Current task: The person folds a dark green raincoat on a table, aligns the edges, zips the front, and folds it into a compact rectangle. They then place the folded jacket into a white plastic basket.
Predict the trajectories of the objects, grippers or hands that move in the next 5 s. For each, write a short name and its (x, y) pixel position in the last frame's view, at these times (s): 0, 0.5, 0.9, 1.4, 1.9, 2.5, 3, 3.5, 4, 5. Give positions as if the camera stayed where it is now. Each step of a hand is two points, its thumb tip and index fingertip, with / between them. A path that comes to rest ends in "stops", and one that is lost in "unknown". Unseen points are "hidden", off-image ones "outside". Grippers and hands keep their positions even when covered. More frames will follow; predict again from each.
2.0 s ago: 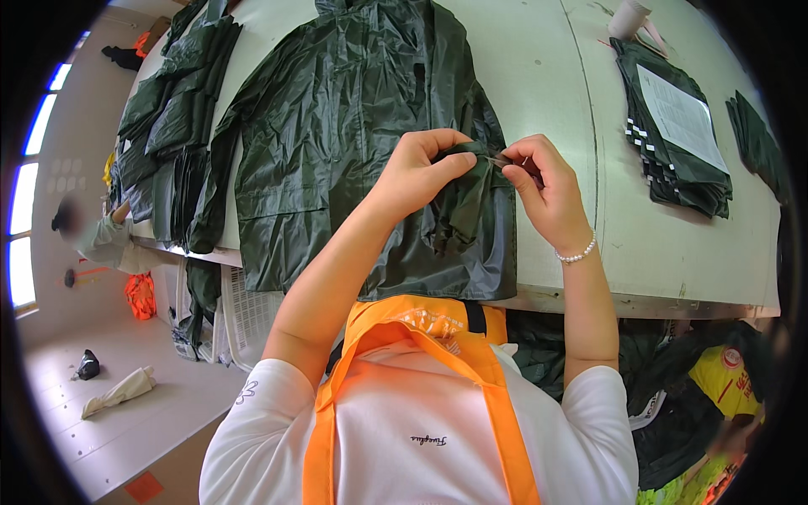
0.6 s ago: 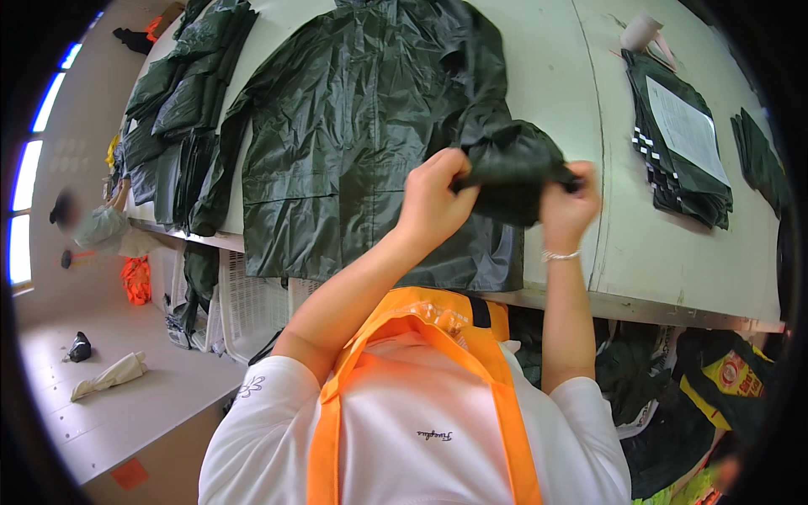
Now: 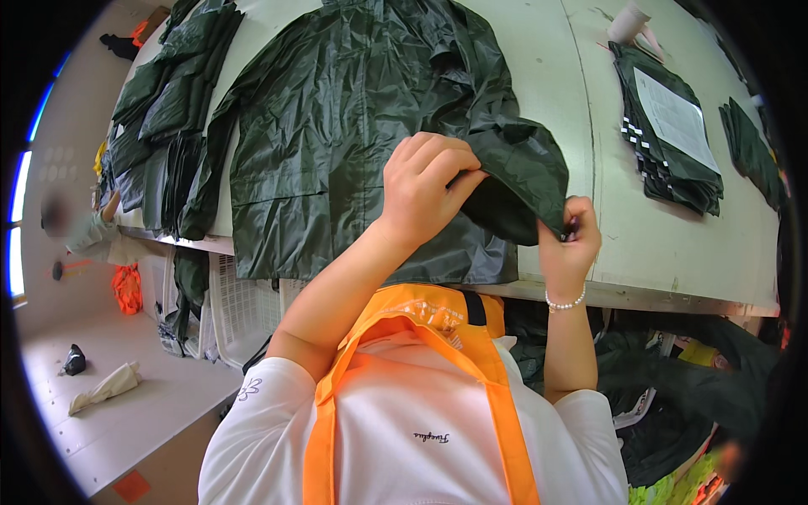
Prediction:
dark green raincoat jacket: (366, 139) (381, 138) (384, 142) (371, 136) (307, 161) (302, 321) (310, 445) (249, 204) (325, 161) (314, 182)
small pink thread snips: (569, 229) (526, 205) (612, 218) (647, 225) stops
left hand: (474, 171)/(468, 165) (495, 208)/(496, 204) (492, 210)/(493, 208) (446, 309)/(442, 301) (368, 95)/(353, 101) (144, 457)/(155, 444) (175, 428)/(175, 419) (218, 329)/(208, 317) (247, 163)/(229, 150) (212, 187)/(200, 184)
right hand: (541, 211)/(562, 216) (529, 214)/(535, 213) (559, 193)/(562, 197) (583, 173)/(600, 164) (358, 218)/(347, 195) (510, 229)/(528, 206) unknown

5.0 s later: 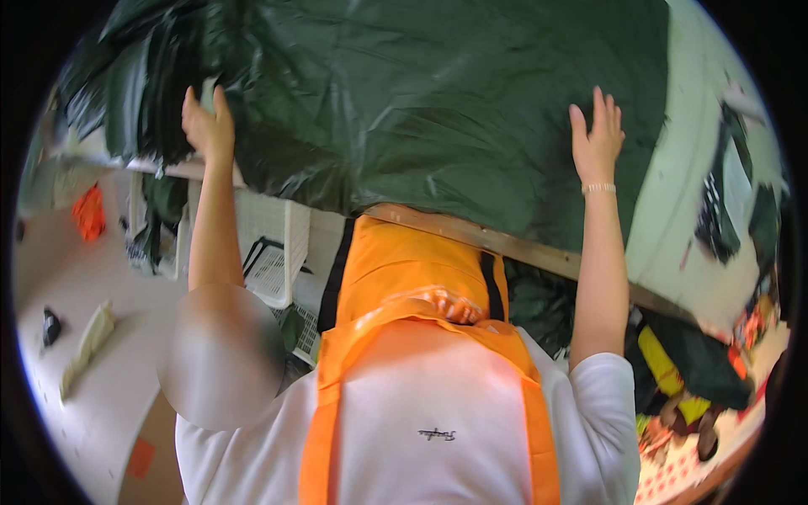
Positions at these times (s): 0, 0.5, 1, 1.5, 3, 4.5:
dark green raincoat jacket: (429, 114) (446, 106) (428, 84) (439, 61) (420, 63) (491, 28)
left hand: (221, 92)/(197, 89) (259, 95)/(230, 76) (267, 184)/(284, 188) (168, 55)/(209, 49) (255, 96)/(247, 75) (367, 66)/(363, 15)
right hand: (578, 114)/(601, 95) (612, 252)/(616, 257) (575, 275)/(582, 267) (683, 181)/(687, 173) (345, 195)/(368, 180) (621, 143)/(636, 120)

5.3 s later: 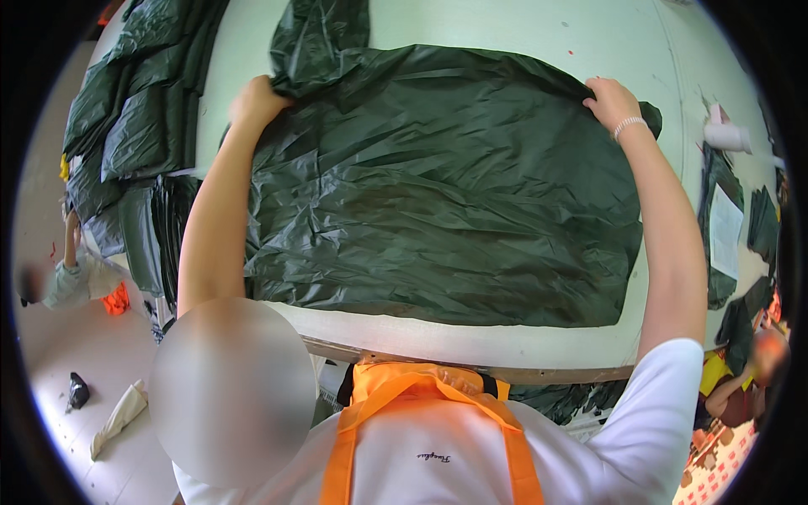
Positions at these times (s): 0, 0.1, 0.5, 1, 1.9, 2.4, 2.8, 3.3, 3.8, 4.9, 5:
dark green raincoat jacket: (436, 189) (438, 192) (435, 255) (404, 296) (351, 281) (409, 285) (432, 288) (482, 288) (506, 285) (423, 285) (422, 275)
left hand: (285, 101)/(264, 87) (256, 121)/(233, 110) (289, 283)/(273, 261) (330, 329)/(312, 310) (313, 333)/(299, 324) (249, 209)/(240, 182) (259, 238)/(277, 223) (351, 290)/(346, 266) (409, 290)/(393, 283) (290, 216)/(249, 205) (292, 209)/(250, 199)
right hand: (602, 105)/(587, 80) (627, 138)/(615, 111) (565, 323)/(566, 295) (589, 244)/(589, 242) (754, 117)/(749, 118) unknown

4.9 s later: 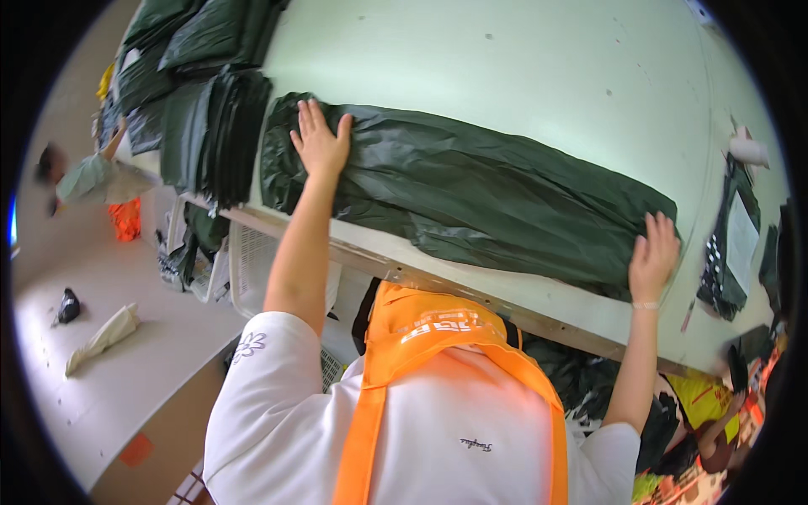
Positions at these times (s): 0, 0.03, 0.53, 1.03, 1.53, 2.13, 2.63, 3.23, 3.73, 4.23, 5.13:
dark green raincoat jacket: (467, 196) (467, 188) (485, 170) (500, 171) (431, 148) (443, 152) (449, 150) (392, 138) (411, 162) (373, 154) (373, 141)
folded dark green rain trousers: hidden hidden hidden hidden hidden (213, 34) (213, 34) (213, 34) (220, 35) (339, 39) (491, 184)
left hand: (348, 118)/(311, 102) (351, 114)/(312, 98) (562, 236)/(580, 198) (566, 227)/(581, 194) (496, 135)/(509, 150) (496, 152)/(506, 168) (502, 150)/(501, 148) (481, 217)/(498, 142) (490, 241)/(512, 166) (473, 225)/(486, 159) (349, 109)/(331, 96)
right hand: (642, 238)/(653, 213) (635, 232)/(646, 208) (625, 218)/(647, 204) (657, 244)/(663, 234) (510, 172)/(531, 141) (573, 139)/(587, 121) (524, 206)/(552, 166) (456, 115)/(469, 101) (239, 19)/(254, 17) (414, 57)/(408, 56) (562, 215)/(570, 196)

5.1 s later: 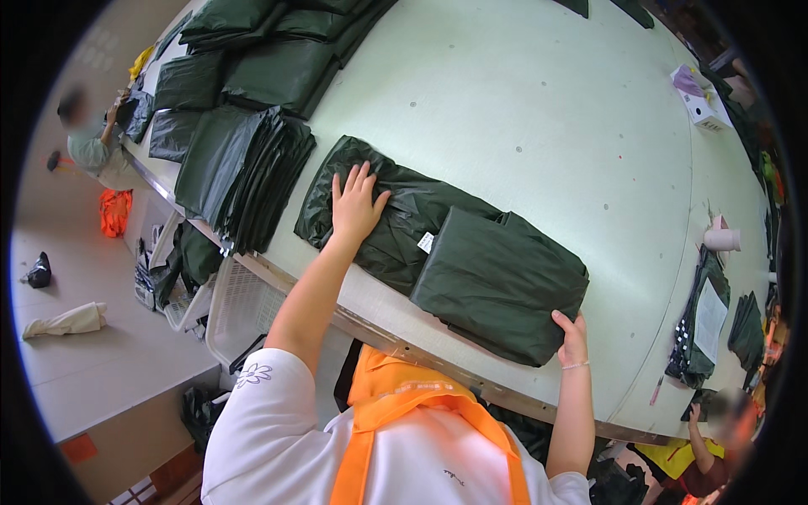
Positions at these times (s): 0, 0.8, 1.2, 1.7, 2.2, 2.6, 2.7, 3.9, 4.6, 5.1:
dark green raincoat jacket: (404, 227) (397, 229) (500, 260) (525, 287) (488, 343) (488, 336) (488, 334) (425, 249) (380, 192) (484, 284)
dark green storage pouch: hidden hidden hidden (217, 170) (217, 170) (217, 170) (217, 170) (217, 170) (208, 170) (351, 194)
left hand: (388, 192)/(374, 174) (318, 229)/(325, 229) (479, 339)/(479, 329) (509, 346)/(510, 345) (505, 357)/(517, 318) (457, 348)/(411, 322) (453, 343)/(406, 319) (396, 291)/(386, 276) (242, 184)/(224, 167) (394, 274)/(396, 245)
right hand: (556, 313)/(563, 296) (501, 300)/(519, 263) (505, 295)/(522, 263) (592, 277)/(587, 278) (541, 379)/(556, 362) (492, 348)/(528, 322) (492, 349)/(528, 324) (412, 290)/(434, 252) (376, 237)/(386, 218) (475, 317)/(483, 302)

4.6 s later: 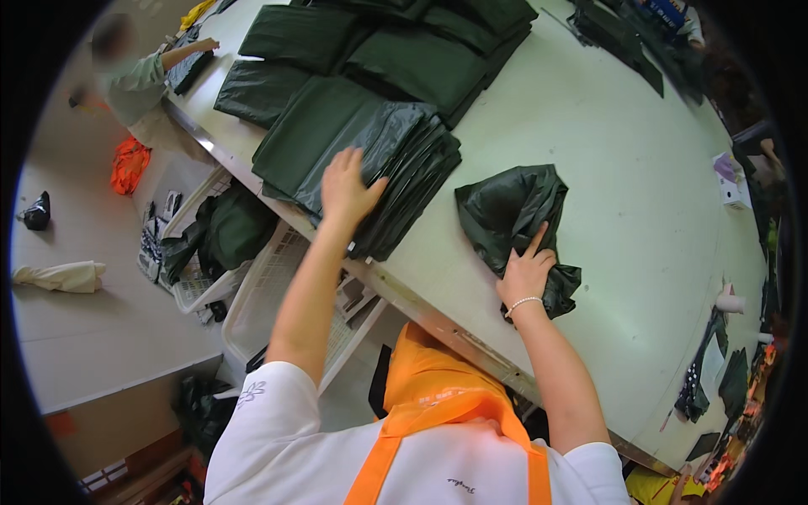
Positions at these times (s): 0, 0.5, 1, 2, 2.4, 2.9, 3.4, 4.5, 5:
dark green raincoat jacket: (520, 227) (601, 324) (603, 394) (567, 327) (568, 353) (536, 370) (573, 352) (551, 325) (543, 332)
dark green storage pouch: (335, 145) (508, 225) (556, 268) (593, 258) (579, 288) (581, 283) (636, 301) (597, 284) (599, 286)
left hand: (380, 177)/(359, 149) (525, 306)/(532, 281) (543, 300)/(540, 297) (531, 286)/(517, 294) (541, 382)/(529, 376) (577, 373)/(581, 370) (552, 311)/(584, 296) (537, 329)/(541, 321) (541, 335)/(544, 332)
right hand: (509, 268)/(519, 253) (595, 350)/(594, 338) (581, 423)/(592, 408) (561, 355)/(567, 332) (565, 350)/(572, 329) (548, 343)/(557, 334) (601, 331)/(617, 317) (580, 329)/(591, 312) (571, 321)/(573, 317)

